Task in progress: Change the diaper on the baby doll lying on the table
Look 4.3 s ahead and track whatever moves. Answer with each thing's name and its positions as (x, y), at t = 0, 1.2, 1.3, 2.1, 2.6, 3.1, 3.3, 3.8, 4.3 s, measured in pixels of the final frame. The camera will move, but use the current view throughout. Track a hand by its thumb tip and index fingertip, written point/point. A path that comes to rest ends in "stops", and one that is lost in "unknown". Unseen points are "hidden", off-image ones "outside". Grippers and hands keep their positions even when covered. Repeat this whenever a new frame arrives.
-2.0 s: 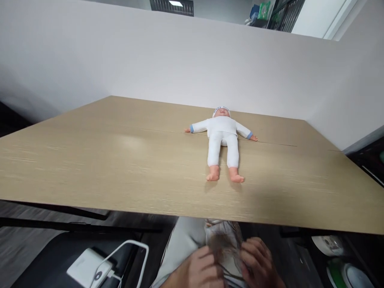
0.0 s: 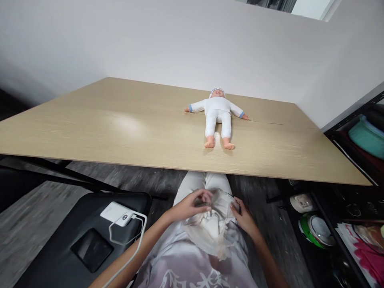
white disposable diaper: (213, 220) (215, 165) stops
left hand: (211, 211)/(212, 201) (199, 149)/(191, 155) (197, 148)/(190, 154) (224, 167)/(230, 159) (228, 171)/(236, 156) stops
right hand: (231, 205)/(233, 200) (240, 158)/(246, 165) (240, 158)/(243, 163) (239, 160)/(243, 166) (242, 167)/(241, 167) (244, 165)/(244, 168) (248, 164)/(250, 167) (241, 167)/(243, 170) (247, 162)/(248, 166)

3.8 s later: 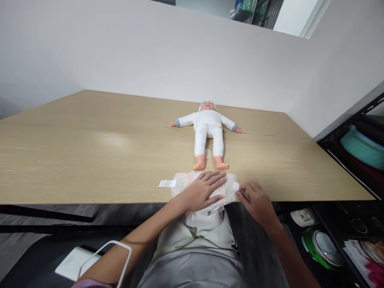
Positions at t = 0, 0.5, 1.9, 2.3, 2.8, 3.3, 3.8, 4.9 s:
baby doll in white outfit: (208, 125) (208, 125) (208, 125) (205, 124) (202, 117) (202, 116) (205, 125) (205, 127)
white disposable diaper: (205, 198) (205, 198) (202, 202) (207, 192) (206, 169) (206, 151) stops
left hand: (223, 199)/(230, 180) (223, 199)/(230, 180) (202, 162)/(223, 161) (215, 145)/(224, 144) (215, 121)/(219, 111) (216, 128)/(222, 119) (201, 145)/(210, 138) (185, 151)/(196, 152)
right hand: (238, 191)/(240, 195) (245, 185)/(246, 189) (204, 199)/(192, 179) (205, 183)/(194, 170) unknown

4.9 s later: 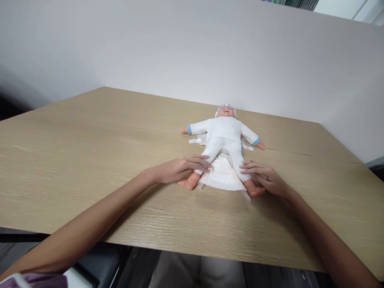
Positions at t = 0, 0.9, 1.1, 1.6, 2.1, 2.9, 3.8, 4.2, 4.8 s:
baby doll in white outfit: (224, 138) (222, 151) stops
white disposable diaper: (222, 170) (224, 141) (223, 151) (224, 158) (223, 162) (223, 162) (220, 162) (222, 162) (219, 163)
left hand: (197, 172)/(212, 174) (222, 123)/(220, 130) (216, 134)/(213, 143) (220, 135)/(221, 133) (243, 160)/(238, 144) (238, 154)/(238, 138) (193, 143)/(188, 151) (218, 135)/(212, 147) (215, 162)/(212, 159)
right hand: (253, 174)/(241, 173) (235, 128)/(231, 132) (235, 140)/(233, 144) (249, 161)/(253, 162) (251, 159)/(258, 168) (236, 162)/(229, 147) (210, 148)/(220, 147) (210, 148)/(220, 150) (220, 154)/(220, 153)

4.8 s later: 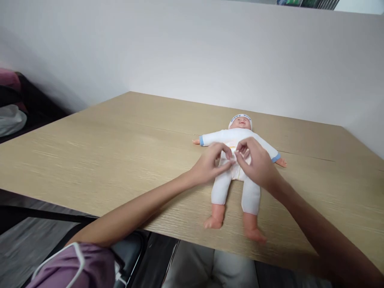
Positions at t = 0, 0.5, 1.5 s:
left hand: (234, 161)/(230, 158) (240, 177)/(227, 175) (236, 176)/(229, 176)
right hand: (239, 154)/(239, 153) (245, 176)/(247, 180) (243, 178)/(245, 177)

